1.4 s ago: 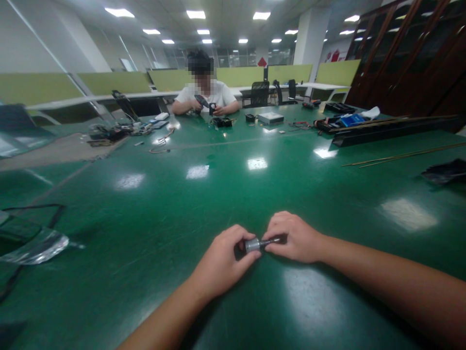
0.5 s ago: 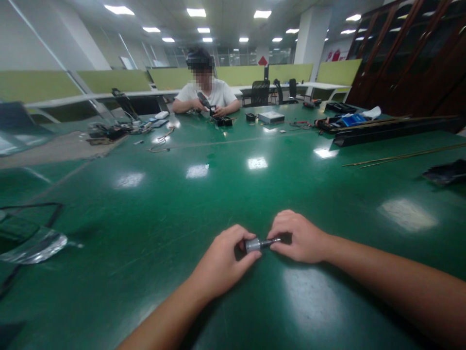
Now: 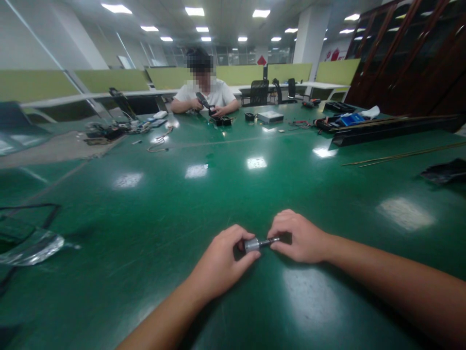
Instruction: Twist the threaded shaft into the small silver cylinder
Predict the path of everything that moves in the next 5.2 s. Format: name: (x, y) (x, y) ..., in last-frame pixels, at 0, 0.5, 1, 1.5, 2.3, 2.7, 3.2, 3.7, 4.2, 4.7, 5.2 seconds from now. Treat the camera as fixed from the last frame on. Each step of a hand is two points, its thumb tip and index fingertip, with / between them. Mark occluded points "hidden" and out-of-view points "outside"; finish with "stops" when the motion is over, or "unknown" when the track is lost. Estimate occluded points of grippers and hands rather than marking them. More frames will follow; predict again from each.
right hand: (273, 247)/(270, 244) (276, 246)/(271, 244) (278, 244)/(273, 243) (279, 245)/(275, 243) (279, 240)/(274, 240) (270, 249)/(265, 246) (267, 248)/(254, 227) (263, 246)/(259, 243) (262, 248)/(258, 244) (264, 246)/(261, 244) (266, 246)/(262, 244)

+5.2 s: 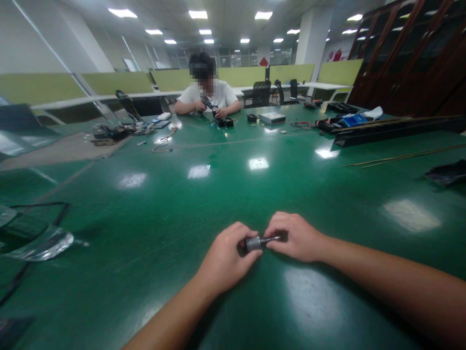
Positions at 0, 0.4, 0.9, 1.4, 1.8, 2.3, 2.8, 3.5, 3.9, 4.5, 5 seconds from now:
right hand: (269, 245)/(265, 242) (270, 245)/(268, 242) (273, 244)/(271, 241) (275, 243)/(272, 240) (275, 243)/(272, 240) (279, 241)/(276, 239) (284, 238)/(281, 237) (280, 235)/(277, 234) (266, 244)/(263, 240) stops

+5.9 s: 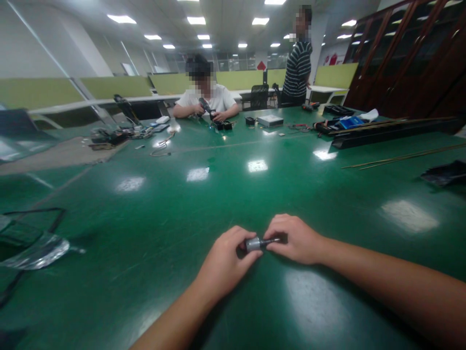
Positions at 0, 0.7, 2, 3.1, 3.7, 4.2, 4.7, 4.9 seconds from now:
right hand: (268, 248)/(265, 244) (270, 247)/(268, 244) (273, 245)/(272, 242) (277, 248)/(275, 247) (280, 244)/(279, 242) (282, 238)/(281, 237) (285, 233)/(283, 233) (278, 236)/(277, 235)

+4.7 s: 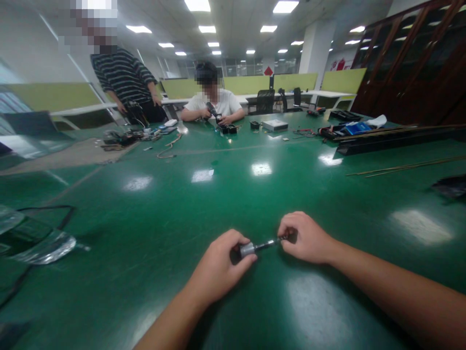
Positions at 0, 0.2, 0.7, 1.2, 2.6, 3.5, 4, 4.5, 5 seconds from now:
right hand: (284, 242)/(282, 241) (278, 244)/(276, 244) (265, 254)/(260, 250) (268, 251)/(264, 247) (270, 254)/(267, 249) (271, 253)/(269, 250) (271, 253)/(267, 249) (276, 248)/(272, 248) (277, 245)/(273, 243)

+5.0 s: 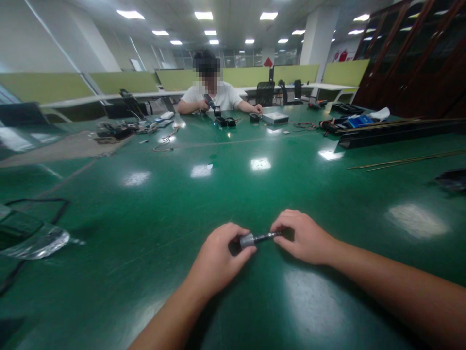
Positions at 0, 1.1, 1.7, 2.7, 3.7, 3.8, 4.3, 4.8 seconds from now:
left hand: (251, 248)/(250, 241) (259, 249)/(259, 242) (258, 254)/(259, 244) unknown
right hand: (278, 239)/(274, 237) (265, 248)/(262, 244) (267, 250)/(264, 246) (271, 249)/(267, 246) (274, 244)/(269, 243) (274, 244)/(270, 242) (275, 241)/(271, 239) (276, 239)/(271, 238)

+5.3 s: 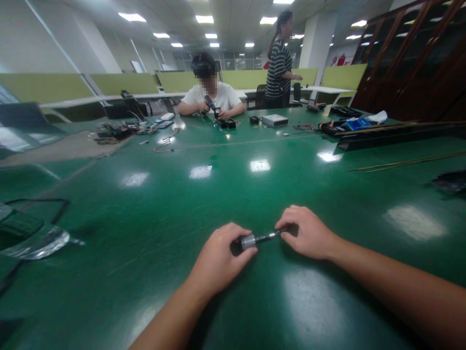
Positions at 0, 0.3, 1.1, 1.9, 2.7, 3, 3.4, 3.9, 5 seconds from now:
left hand: (253, 250)/(253, 240) (252, 250)/(253, 240) (261, 247)/(262, 244) (261, 254)/(258, 248) (260, 255)/(257, 249) (259, 254)/(256, 248) stops
right hand: (283, 233)/(277, 233) (277, 239)/(269, 238) (269, 250)/(260, 236) (268, 250)/(264, 246) (270, 250)/(266, 247) (271, 250)/(267, 247) (272, 249)/(270, 246) (276, 246)/(274, 244) (285, 238)/(284, 237)

